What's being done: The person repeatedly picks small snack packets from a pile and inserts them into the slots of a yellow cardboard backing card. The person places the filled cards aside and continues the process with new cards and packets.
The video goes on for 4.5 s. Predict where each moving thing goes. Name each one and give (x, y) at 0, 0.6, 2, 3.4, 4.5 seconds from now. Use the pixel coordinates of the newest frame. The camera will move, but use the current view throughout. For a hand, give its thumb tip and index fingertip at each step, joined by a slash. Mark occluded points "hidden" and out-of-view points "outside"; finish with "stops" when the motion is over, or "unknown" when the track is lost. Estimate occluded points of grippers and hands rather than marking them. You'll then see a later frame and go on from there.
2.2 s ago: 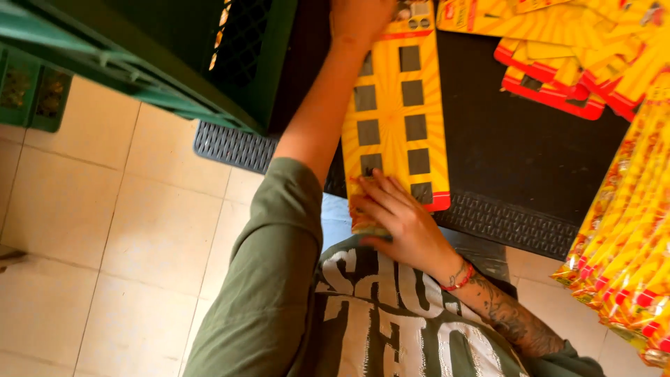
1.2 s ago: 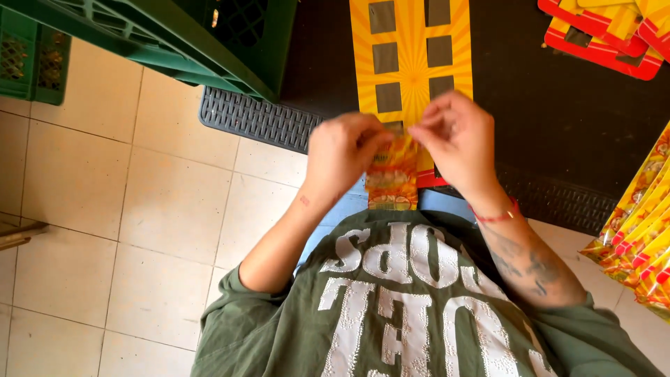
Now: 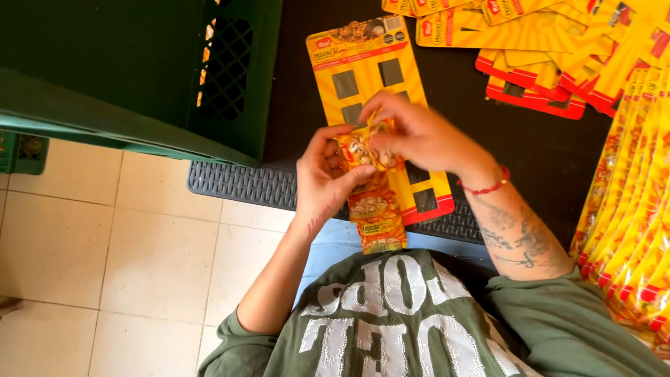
orange snack packet: (366, 149) (348, 147) (370, 165) stops
left hand: (373, 171)/(345, 131) (350, 167)/(320, 150) (381, 156)/(371, 137) (350, 166)/(352, 175) (368, 109)/(347, 91)
right hand: (373, 131)/(372, 115) outside (361, 84)/(358, 74) (357, 99)/(358, 91) (364, 47)/(367, 40)

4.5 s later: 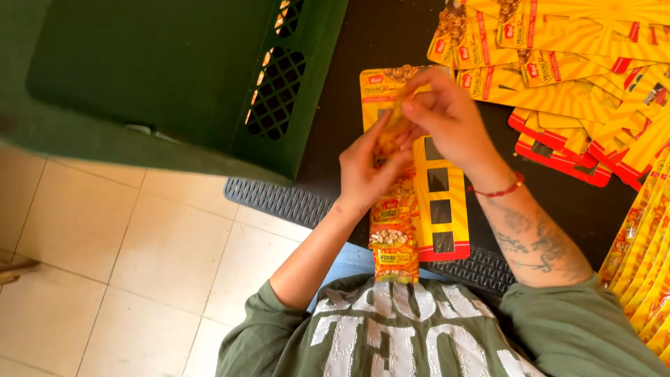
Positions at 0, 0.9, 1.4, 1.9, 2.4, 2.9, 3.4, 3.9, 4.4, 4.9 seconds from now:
orange snack packet: (398, 126) (381, 129) (386, 123) stops
orange snack packet: hidden hidden hidden hidden (475, 197) (472, 254) (444, 253) (441, 263) stops
orange snack packet: hidden hidden hidden hidden hidden hidden hidden hidden (467, 133) (465, 257)
left hand: (404, 150)/(387, 130) (378, 151)/(369, 137) (415, 170)/(395, 113) (420, 178)/(398, 112) (461, 198)/(457, 178) (464, 240)/(468, 235) (439, 235)/(436, 234) (426, 78)/(424, 28) (439, 150)/(461, 133) (457, 280)/(447, 259)
right hand: (411, 97)/(415, 90) (393, 108)/(395, 85) unknown

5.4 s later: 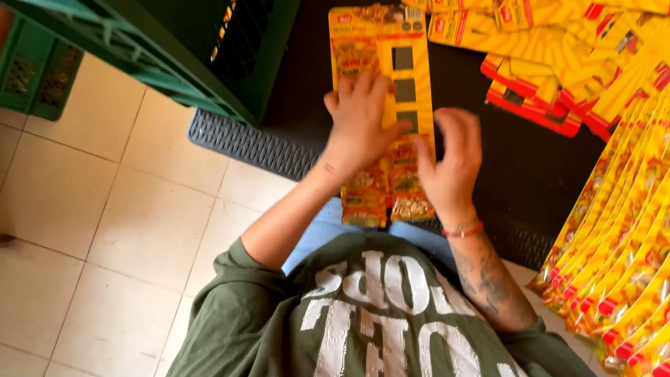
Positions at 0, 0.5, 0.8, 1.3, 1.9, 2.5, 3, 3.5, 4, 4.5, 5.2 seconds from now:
orange snack packet: hidden hidden outside (411, 168) (407, 125) (398, 139) stops
orange snack packet: hidden hidden hidden hidden hidden outside outside outside (432, 80) (424, 70) (401, 102)
left hand: (400, 120)/(388, 92) outside outside (406, 134)/(419, 132) (390, 100)/(389, 103) outside outside outside (440, 76)/(431, 60) (416, 71)/(408, 68) (397, 60)/(407, 46)
right hand: (411, 137)/(426, 112) (409, 148)/(423, 126) (432, 139)/(442, 123) (402, 178)/(413, 158) (412, 105)/(419, 100) (421, 90)/(427, 99) (417, 87)/(424, 98) (433, 78)/(440, 73) (452, 84)/(451, 77) (460, 69)/(474, 68) (424, 105)/(437, 100)

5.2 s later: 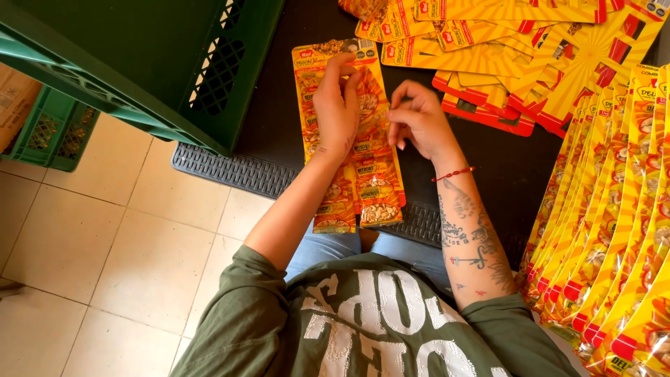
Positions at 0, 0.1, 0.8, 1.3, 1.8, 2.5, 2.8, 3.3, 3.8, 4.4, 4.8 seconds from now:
left hand: (353, 75)/(358, 61) (357, 75)/(363, 63) (378, 83)/(368, 57) (342, 71)/(325, 57) (344, 74)/(330, 63) stops
right hand: (385, 113)/(396, 107) (387, 109)/(397, 107) (415, 88)/(420, 91) (412, 94)/(416, 97) (409, 99)/(412, 103) stops

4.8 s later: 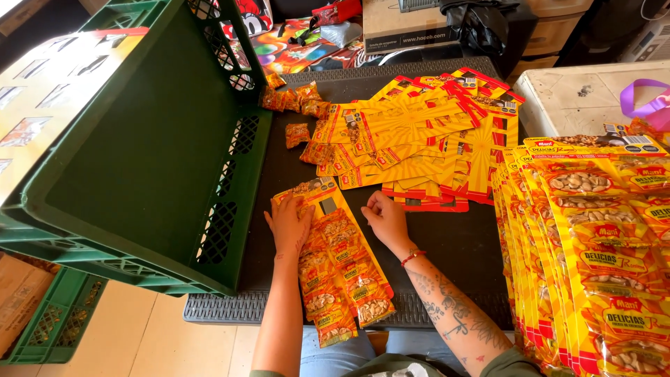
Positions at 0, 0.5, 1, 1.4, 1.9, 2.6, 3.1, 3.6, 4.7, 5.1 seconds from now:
left hand: (312, 204)/(301, 199) (313, 204)/(302, 198) (313, 205)/(302, 199) (312, 204)/(302, 199) (313, 205)/(302, 199) (312, 204)/(302, 199) (312, 204)/(301, 199) (312, 205)/(302, 199) (319, 165)/(314, 152) (305, 148)/(309, 144)

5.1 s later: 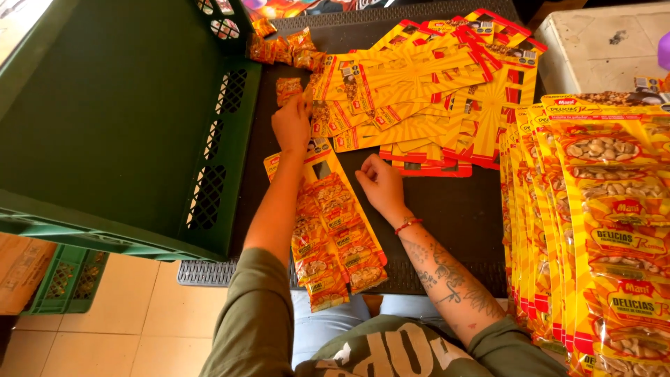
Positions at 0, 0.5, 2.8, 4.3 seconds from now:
orange snack packet: (311, 108) (345, 188) hidden hidden
left hand: (299, 104)/(303, 99) (344, 172)/(338, 157) (414, 77)/(408, 51) (291, 121)/(294, 110)
right hand: (359, 173)/(363, 173) (345, 171)/(348, 166) unknown

